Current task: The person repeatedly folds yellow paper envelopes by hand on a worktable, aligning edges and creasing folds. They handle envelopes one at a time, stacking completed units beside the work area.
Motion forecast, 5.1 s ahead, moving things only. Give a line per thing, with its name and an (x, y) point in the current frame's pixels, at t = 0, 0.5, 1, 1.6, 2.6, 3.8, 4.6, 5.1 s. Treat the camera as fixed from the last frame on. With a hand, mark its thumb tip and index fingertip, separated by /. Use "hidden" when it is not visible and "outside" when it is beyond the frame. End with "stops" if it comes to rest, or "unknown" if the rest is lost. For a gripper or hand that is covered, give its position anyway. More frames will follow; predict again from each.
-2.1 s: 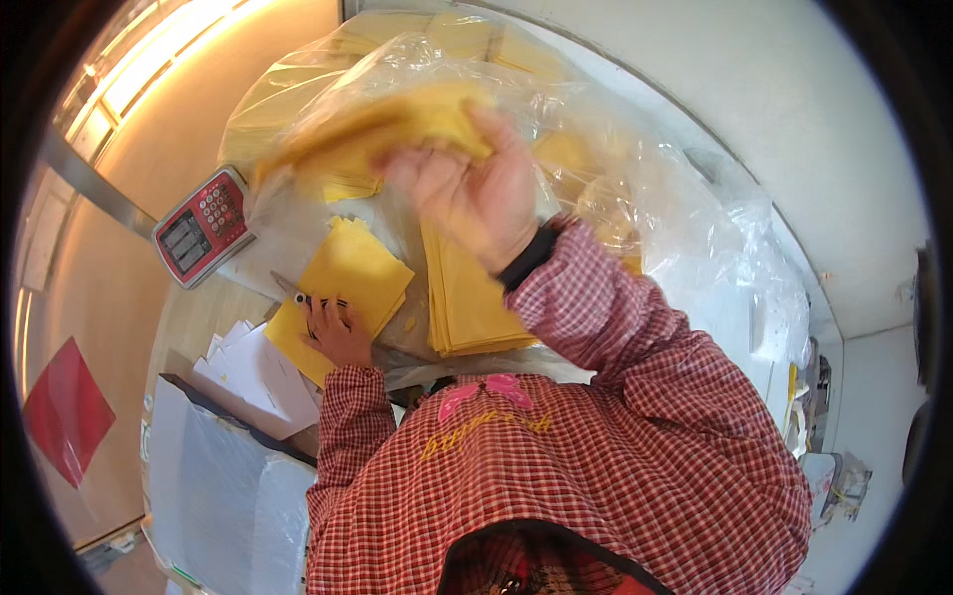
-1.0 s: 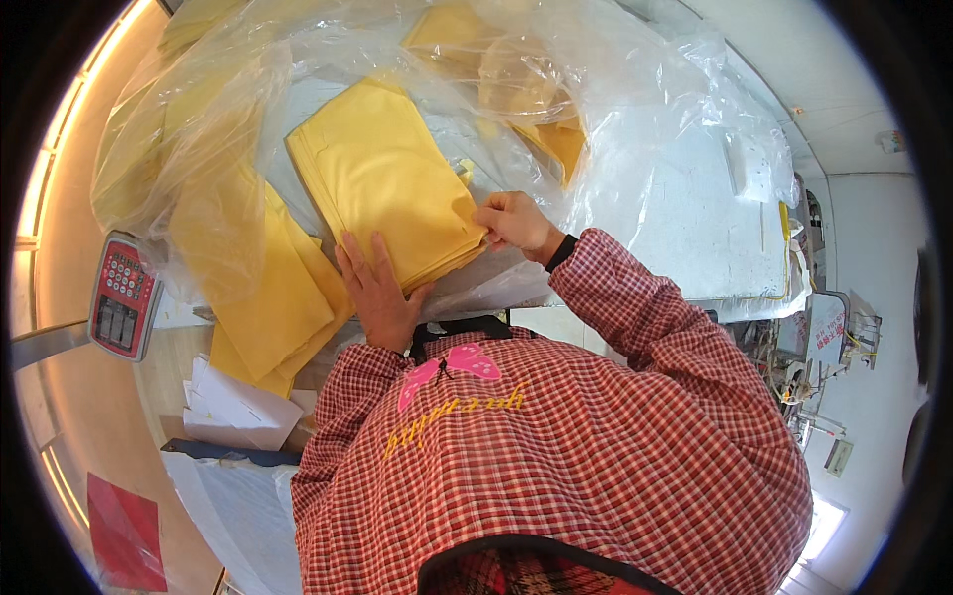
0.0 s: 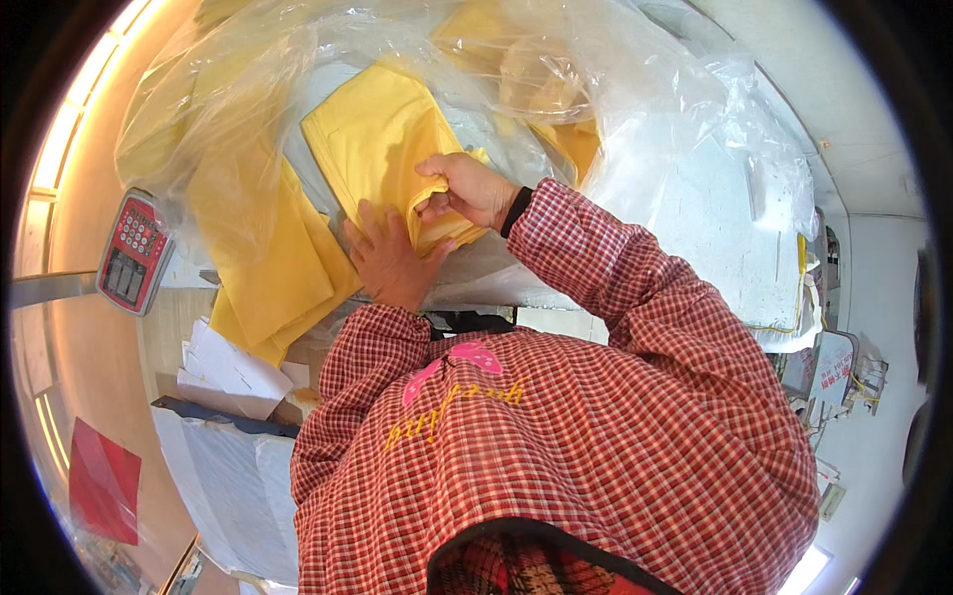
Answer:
yellow envelope sheet: (380, 156) (387, 156) (379, 162) (381, 163) (385, 125) (416, 120) (429, 90) (421, 72)
left hand: (449, 245)/(390, 206) (417, 240)/(382, 211) (453, 271)/(456, 240) (454, 268)/(456, 230) (411, 208)/(382, 180) (464, 202)/(453, 162) (477, 215)/(467, 171) (476, 224)/(455, 176)
right hand: (420, 164)/(411, 175) (423, 178)/(413, 210) (442, 234)/(420, 216) (396, 197)/(396, 188) (390, 159)/(401, 145) (424, 119)/(432, 101) (395, 46)/(399, 31) (401, 29)/(404, 20)

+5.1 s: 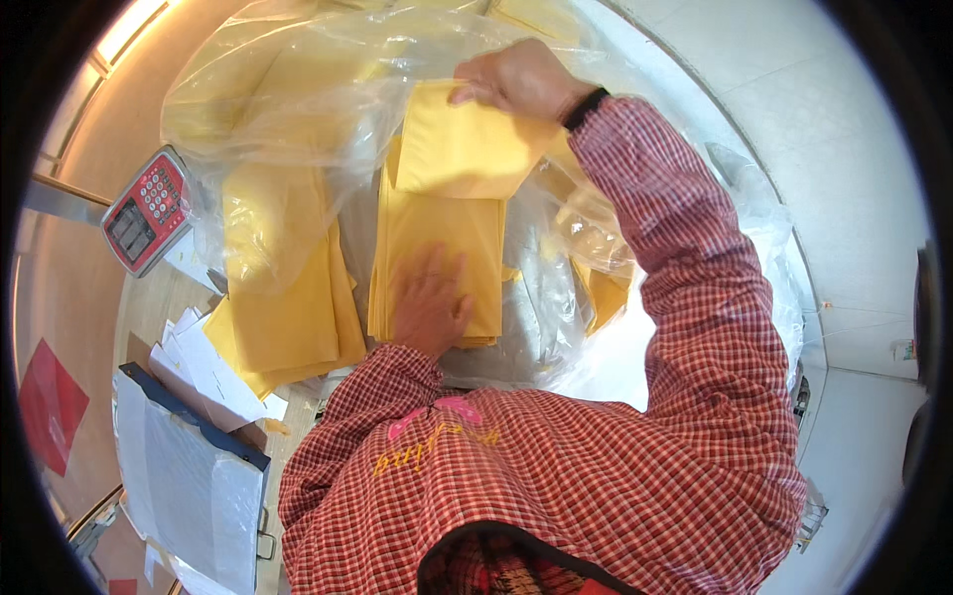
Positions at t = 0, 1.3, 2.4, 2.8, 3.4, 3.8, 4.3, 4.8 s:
yellow envelope sheet: (465, 149) (463, 202) (474, 245) (478, 243) (493, 249) (496, 254) (520, 253) (561, 240)
left hand: (466, 300)/(461, 252) (435, 290)/(428, 251) (429, 267)/(417, 233) (433, 270)/(423, 229) (437, 272)/(424, 232) (439, 276)/(439, 234) (459, 271)/(446, 231) (476, 264)/(478, 227)
right hand: (463, 103)/(468, 92) (424, 243)/(436, 230) (420, 220)/(446, 215) (435, 210)/(449, 219) (417, 224)/(436, 213) (434, 211)/(441, 215) (480, 189)/(478, 197) (544, 176)/(546, 183)

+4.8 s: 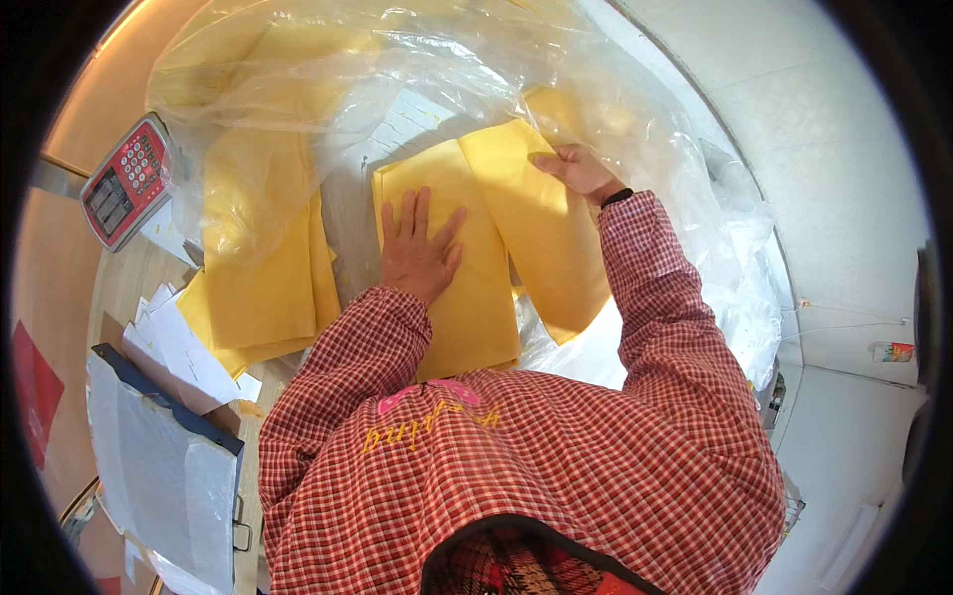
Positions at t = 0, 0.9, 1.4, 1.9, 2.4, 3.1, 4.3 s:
yellow envelope sheet: (545, 223) (422, 210) (247, 236) (237, 255) stops
yellow envelope sheet: (454, 275) (454, 275) (454, 275) (454, 275) (440, 238) (450, 238) (418, 233)
left hand: (457, 245)/(461, 208) (447, 278)/(443, 243) (342, 271)/(346, 251) (359, 292)/(351, 266) (443, 341)/(458, 278) (440, 344)/(450, 272) (451, 372)/(475, 348)
right hand: (530, 160)/(530, 168) (387, 101)/(400, 116) (291, 283)/(270, 268) (488, 296)/(489, 282) (491, 310)/(489, 319) (463, 290)/(462, 296) (436, 306)/(438, 301)

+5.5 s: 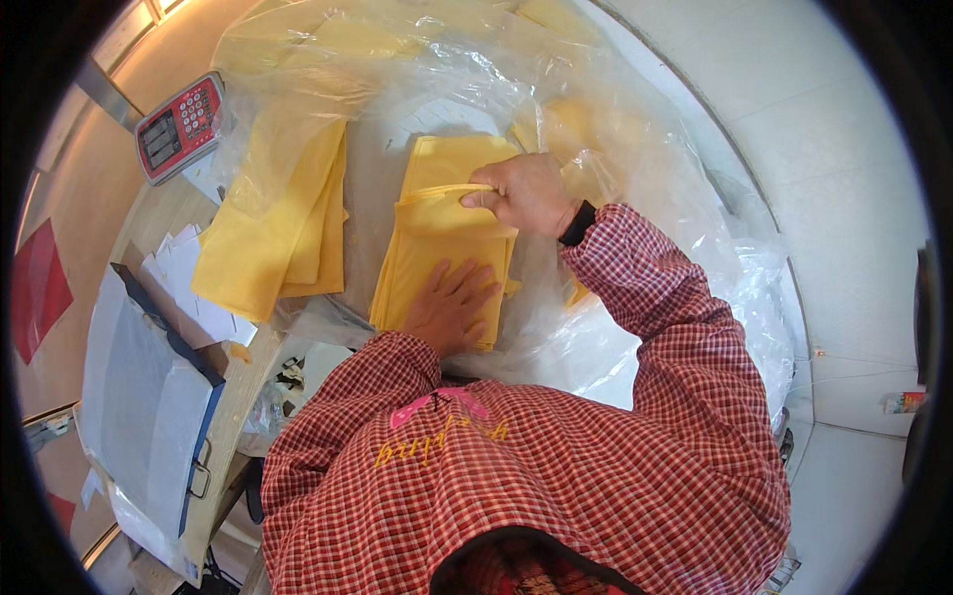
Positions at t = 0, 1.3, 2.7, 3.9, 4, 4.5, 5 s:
yellow envelope sheet: (454, 201) (476, 155) (538, 36) (278, 178) stops
yellow envelope sheet: (444, 260) (444, 260) (444, 260) (451, 221) (453, 221) (455, 227) (459, 236)
left hand: (482, 325)/(496, 285) (471, 268)/(487, 237) (468, 266)/(482, 233) (469, 333)/(467, 269) (472, 334)/(469, 269) (466, 327)/(467, 279) (446, 301)/(444, 274)
right hand: (468, 205)/(477, 190) (493, 114)/(493, 101) outside (496, 310)/(504, 327) (496, 309)/(504, 322) (489, 282)/(492, 303) (461, 260)/(455, 284)

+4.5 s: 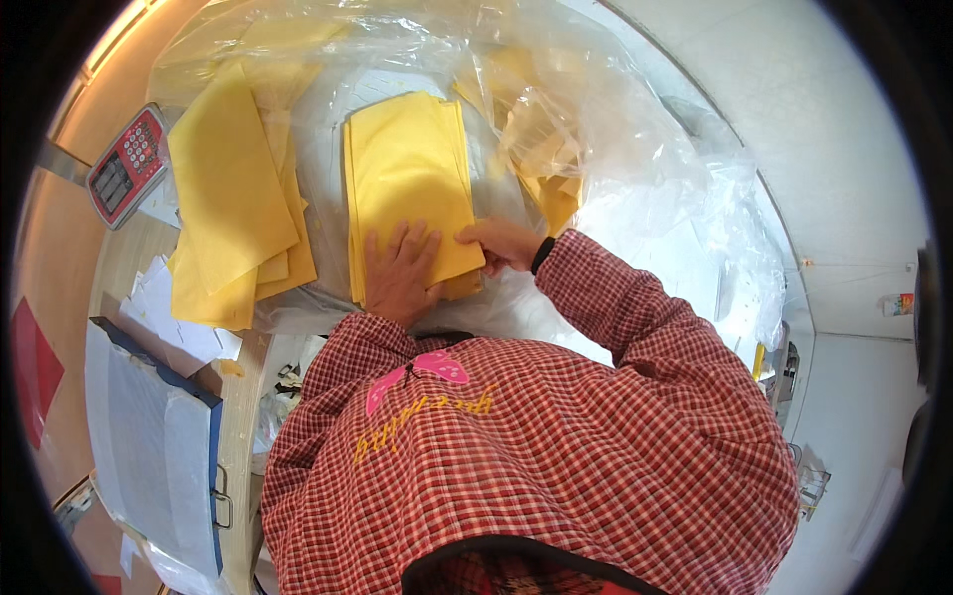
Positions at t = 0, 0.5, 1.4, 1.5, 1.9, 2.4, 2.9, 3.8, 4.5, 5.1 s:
left hand: (443, 279)/(433, 231) (418, 255)/(410, 232) (394, 282)/(346, 245) (393, 280)/(348, 244) (388, 275)/(364, 273) (408, 283)/(395, 278) (409, 290)/(403, 292) (396, 288)/(394, 291) (379, 285)/(362, 281) (361, 279)/(360, 280)
right hand: (455, 229)/(463, 249) (424, 211)/(423, 236) (415, 263)/(423, 255) (416, 262)/(424, 254) (411, 260)/(417, 247) (412, 272)/(414, 261) (409, 276)/(414, 271) (439, 268)/(436, 258) (450, 221)/(453, 204) (432, 243)/(430, 229)

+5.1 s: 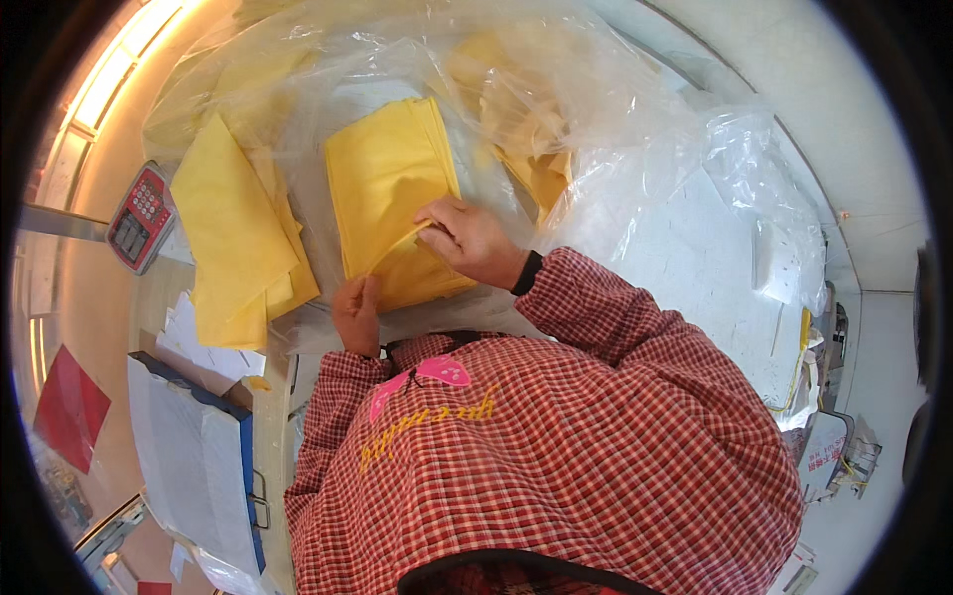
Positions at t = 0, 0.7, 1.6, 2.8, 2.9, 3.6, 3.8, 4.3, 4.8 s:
yellow envelope sheet: (390, 181) (401, 172) (430, 208) (420, 186) (421, 186) (420, 188) (423, 186) (421, 187) (432, 189)
left hand: (372, 280)/(373, 281) (398, 296)/(393, 287) (438, 297)/(416, 278) (426, 281)/(423, 283) (429, 277)/(425, 280) (422, 276)/(434, 275) (423, 276)/(434, 273) (426, 283)/(430, 283) (422, 288)/(428, 288)
right hand: (425, 235)/(422, 220) (414, 210)/(406, 206) (405, 202)/(389, 197) (436, 267)/(439, 254) (436, 267)/(439, 254) (424, 276)/(436, 260) (426, 263)/(437, 254) (429, 258)/(447, 252) (456, 192)/(455, 208)

